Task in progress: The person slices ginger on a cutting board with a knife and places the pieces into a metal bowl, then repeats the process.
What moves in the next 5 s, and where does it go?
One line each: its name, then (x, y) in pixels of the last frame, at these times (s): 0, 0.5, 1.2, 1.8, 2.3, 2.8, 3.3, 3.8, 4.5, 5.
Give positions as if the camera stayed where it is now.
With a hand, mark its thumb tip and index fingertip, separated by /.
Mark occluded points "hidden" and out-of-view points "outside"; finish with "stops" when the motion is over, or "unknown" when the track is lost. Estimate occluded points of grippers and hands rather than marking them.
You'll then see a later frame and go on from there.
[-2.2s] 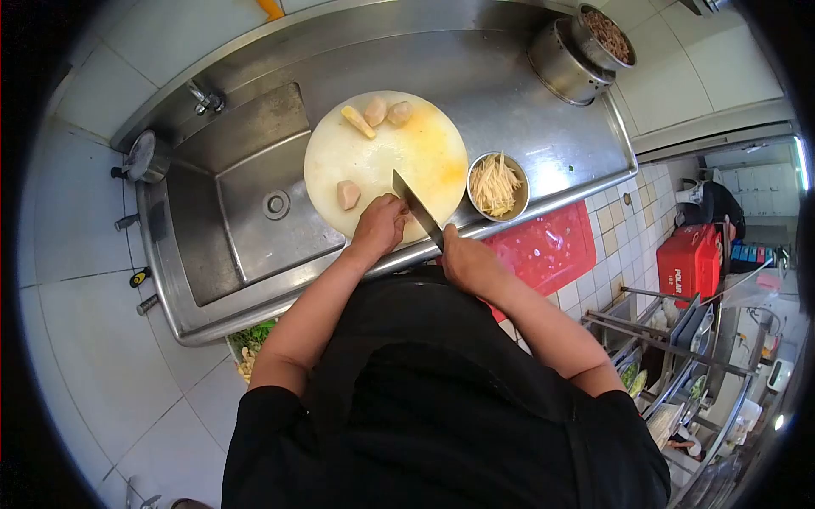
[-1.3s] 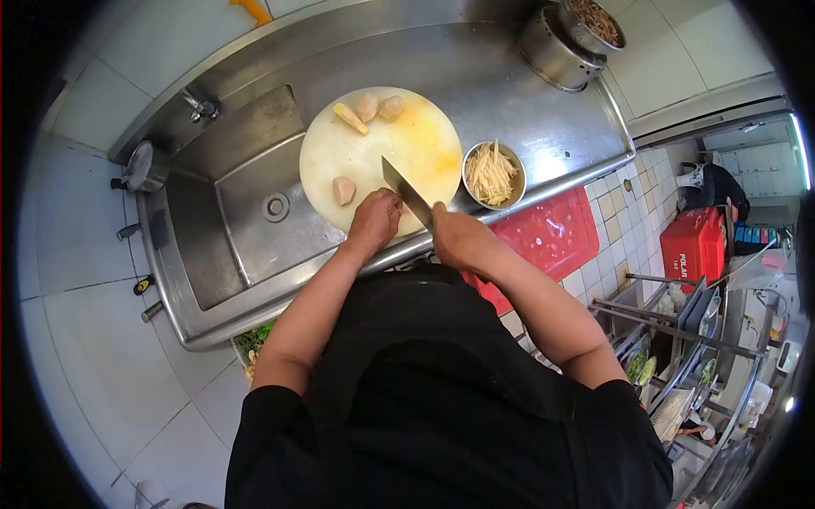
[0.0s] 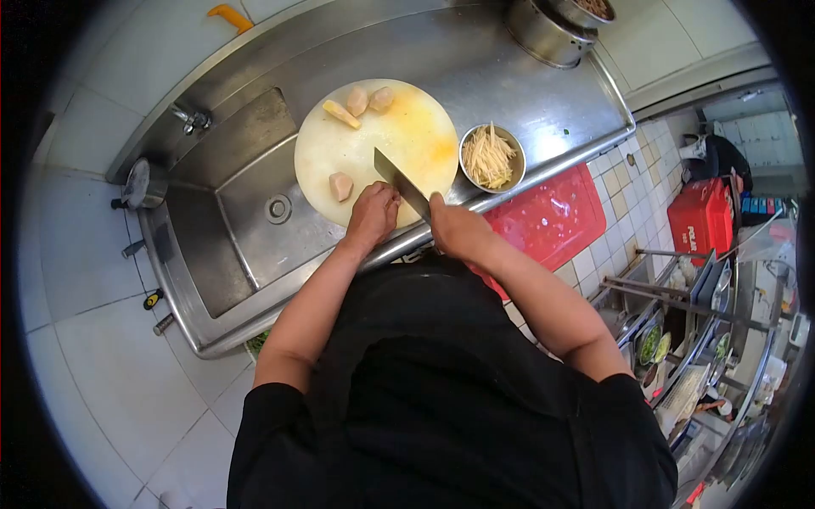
steel cleaver: (402, 186) (413, 199) (438, 212) (465, 207) (436, 203) (487, 201) (558, 219) (498, 188) (447, 200) (421, 196)
bunch of thin ginger strips: hidden (396, 204) (416, 201) (405, 192) (410, 191) (481, 170) hidden hidden hidden hidden
peeled ginger chunk: (340, 186) (340, 186) (340, 186) (340, 186) (340, 186) (340, 186) (340, 186) (367, 190) (398, 190) (403, 198)
left hand: (399, 206)/(398, 200) (398, 201)/(397, 196) (422, 211)/(405, 210) (395, 179)/(396, 164) (420, 192)/(407, 166) (479, 156)/(478, 133) (437, 128)/(442, 112) (363, 208)/(355, 179) (387, 202)/(383, 173) (400, 212)/(393, 187)
right hand: (443, 225)/(443, 215) (450, 238)/(451, 228) (461, 237)/(468, 217) (497, 242)/(503, 244) (459, 230)/(458, 234) (493, 227)/(489, 234) (563, 255)/(559, 260) (511, 241)/(510, 229) (472, 242)/(475, 233) (459, 247)/(459, 234)

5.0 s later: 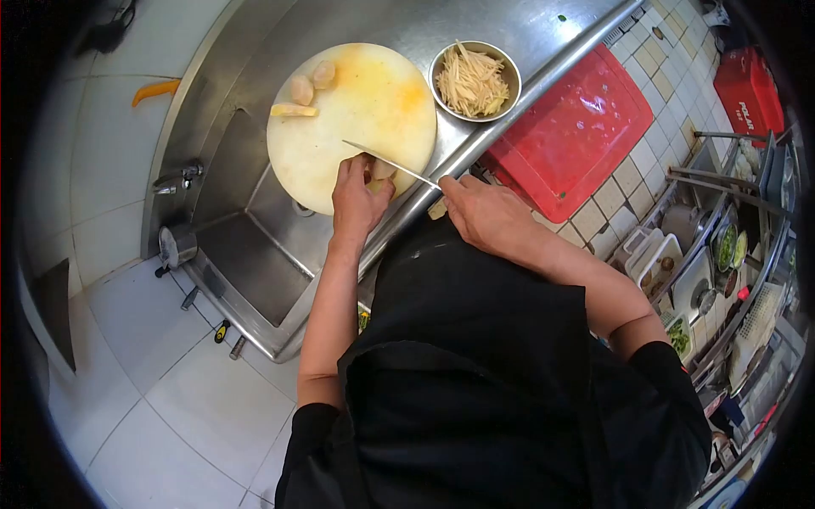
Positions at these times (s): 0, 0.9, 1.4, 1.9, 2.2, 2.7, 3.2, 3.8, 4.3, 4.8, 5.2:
steel cleaver: (392, 165) (391, 165) (386, 155) (391, 165) (379, 153) (392, 166) (384, 158) (378, 157) (393, 167) (381, 157) (391, 166)
right hand: (455, 206)/(452, 189) (451, 216)/(450, 200) (448, 202)/(448, 188) (454, 214)/(454, 199) (442, 197)/(438, 186) (456, 215)/(455, 198) (449, 206)/(449, 189) (441, 198)/(438, 187) (456, 215)/(457, 197) (439, 197)/(442, 181) (455, 209)/(458, 193)

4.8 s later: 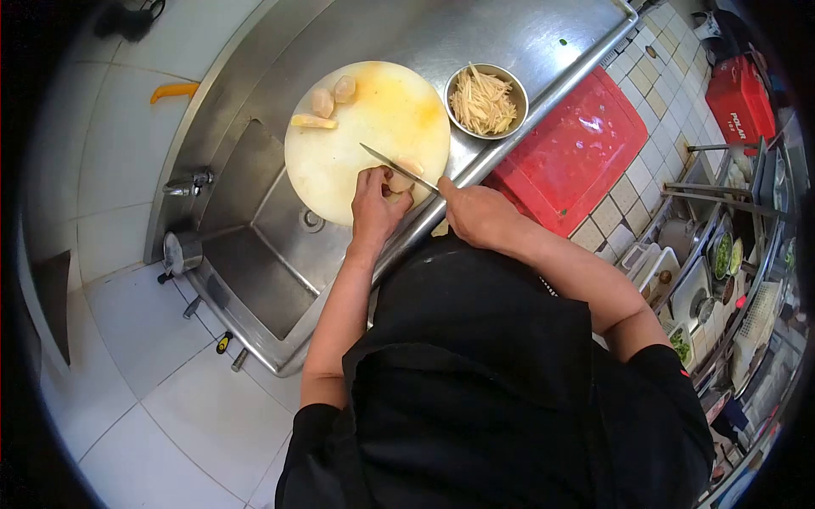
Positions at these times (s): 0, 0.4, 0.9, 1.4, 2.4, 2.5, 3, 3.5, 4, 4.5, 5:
right hand: (455, 209)/(457, 193) (471, 219)/(473, 204) (452, 207)/(454, 194) (464, 215)/(467, 202) (447, 203)/(449, 194) (449, 203)/(449, 194) (466, 213)/(464, 201) (442, 199)/(446, 190) (458, 213)/(460, 200) (455, 207)/(454, 196) (445, 206)/(449, 195)

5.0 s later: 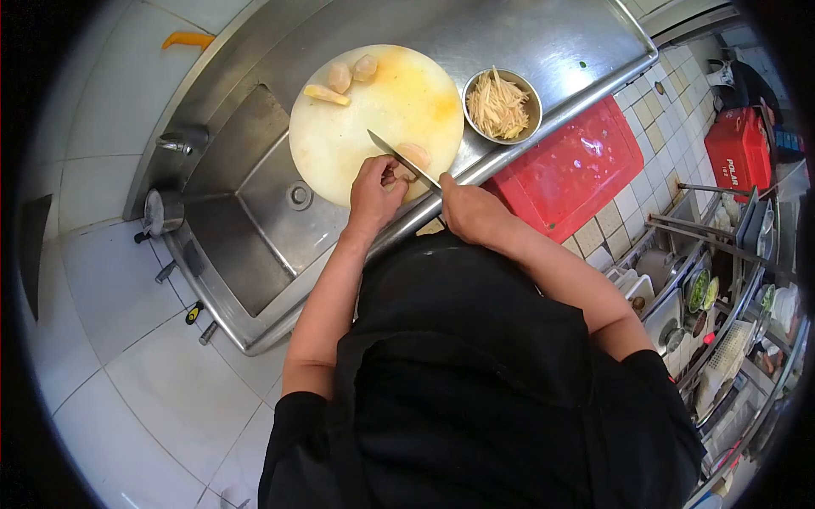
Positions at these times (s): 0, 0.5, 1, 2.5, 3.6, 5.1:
right hand: (448, 201)/(453, 190) (465, 208)/(467, 199) (444, 195)/(450, 186) (448, 203)/(455, 193) (446, 199)/(449, 188) (452, 208)/(459, 197)

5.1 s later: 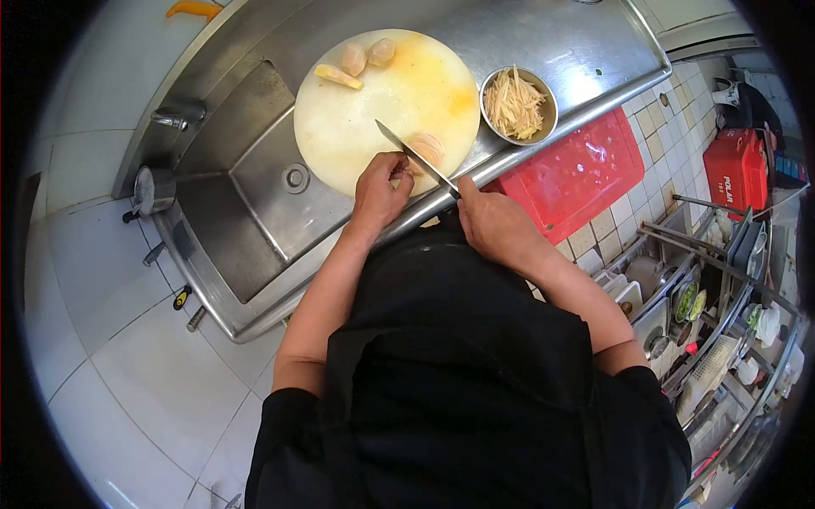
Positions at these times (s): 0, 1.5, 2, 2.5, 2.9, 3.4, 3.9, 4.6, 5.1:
steel cleaver: (418, 158) (411, 153) (418, 158) (406, 151) (408, 150) (414, 159) (407, 154) (412, 158) (402, 151)
right hand: (466, 206)/(474, 196) (451, 194)/(458, 187) (461, 199)/(468, 193) (447, 190)/(453, 182) (449, 191)/(456, 184) (459, 203)/(467, 193) (451, 192)/(455, 185) (455, 199)/(462, 191) (442, 188)/(449, 181)

